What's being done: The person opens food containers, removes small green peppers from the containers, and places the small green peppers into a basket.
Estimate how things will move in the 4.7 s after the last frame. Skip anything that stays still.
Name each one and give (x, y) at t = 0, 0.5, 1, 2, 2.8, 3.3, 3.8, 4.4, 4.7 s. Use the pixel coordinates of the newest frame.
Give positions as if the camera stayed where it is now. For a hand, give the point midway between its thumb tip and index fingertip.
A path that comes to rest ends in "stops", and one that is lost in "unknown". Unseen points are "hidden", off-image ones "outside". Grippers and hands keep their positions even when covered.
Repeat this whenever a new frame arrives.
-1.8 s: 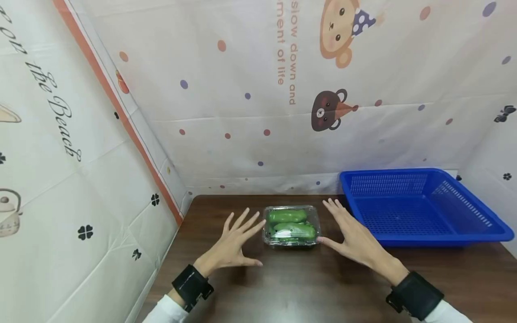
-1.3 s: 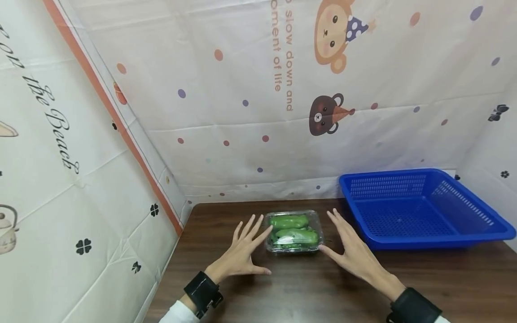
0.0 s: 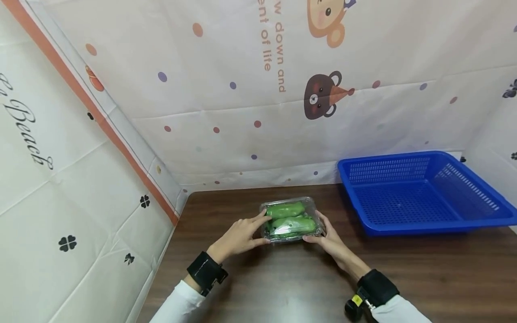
left hand: (273, 231) (268, 244) (266, 243) (265, 224) (267, 225) (267, 226) (268, 227) stops
right hand: (312, 224) (312, 225) (313, 224) (313, 224) (317, 236) (318, 232) (319, 206) (319, 173) (322, 173)

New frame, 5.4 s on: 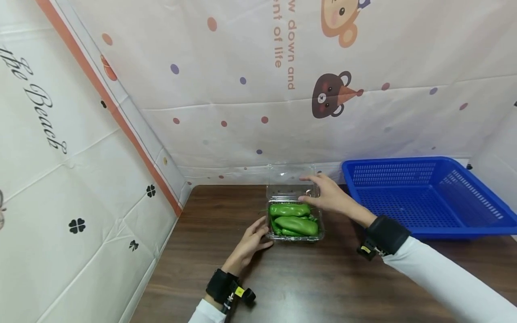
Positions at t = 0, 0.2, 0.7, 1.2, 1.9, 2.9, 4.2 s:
light green pepper: (296, 225) (296, 225) (296, 225) (292, 225) (288, 219) (325, 134) (398, 153)
right hand: (302, 190) (297, 203) (295, 225) (296, 228) (295, 223) (331, 135) (405, 150)

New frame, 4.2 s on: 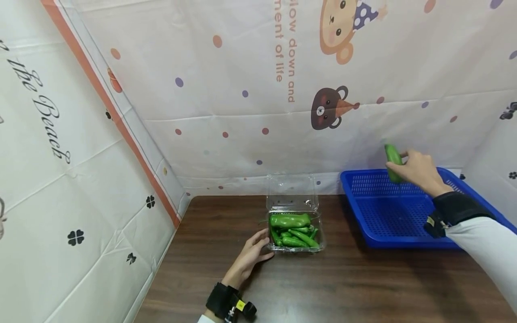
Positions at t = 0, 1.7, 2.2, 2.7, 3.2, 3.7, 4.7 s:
light green pepper: (394, 162) hidden (367, 218) stops

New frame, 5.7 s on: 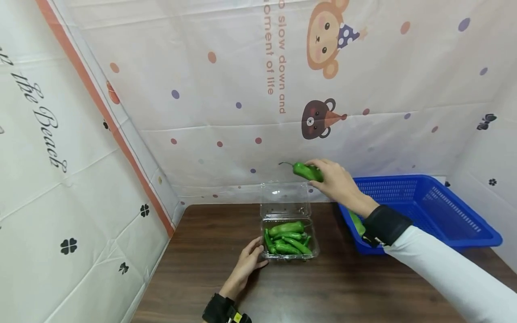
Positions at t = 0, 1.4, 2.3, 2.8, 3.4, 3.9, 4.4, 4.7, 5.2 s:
large green pepper with a stem: (310, 173) (375, 216) (370, 225) stops
pair of small green peppers: hidden hidden hidden hidden hidden hidden (285, 244) (285, 240) (283, 234)
right hand: (310, 173) (375, 220) (371, 209) (313, 189) (283, 246) (286, 253) (285, 249) (283, 242) (286, 231)

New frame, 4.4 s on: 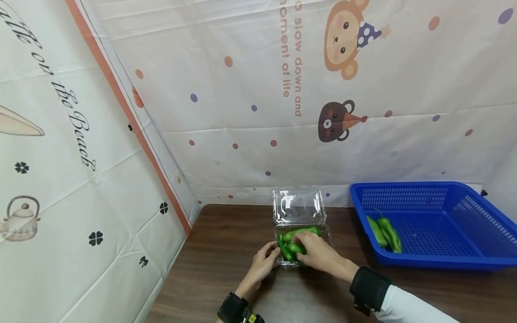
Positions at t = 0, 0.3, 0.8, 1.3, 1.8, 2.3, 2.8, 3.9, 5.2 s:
pair of small green peppers: (298, 249) (299, 245) (296, 238) (300, 228) (296, 203) (306, 167) (363, 133) (395, 185) (382, 232)
right hand: (298, 253) (296, 247) (300, 235) (304, 219) (297, 191) (306, 152) (365, 114) (395, 171) (379, 226)

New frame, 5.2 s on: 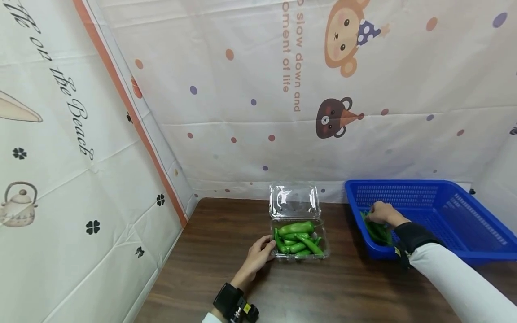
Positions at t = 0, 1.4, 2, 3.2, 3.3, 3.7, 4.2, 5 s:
slender curved green pepper: (309, 243) (304, 240) (300, 234) (331, 151) (344, 146) (386, 146) (407, 166) (382, 211)
right hand: (373, 221) (307, 244) (300, 236) (334, 150) (347, 144) (392, 141) (415, 161) (386, 213)

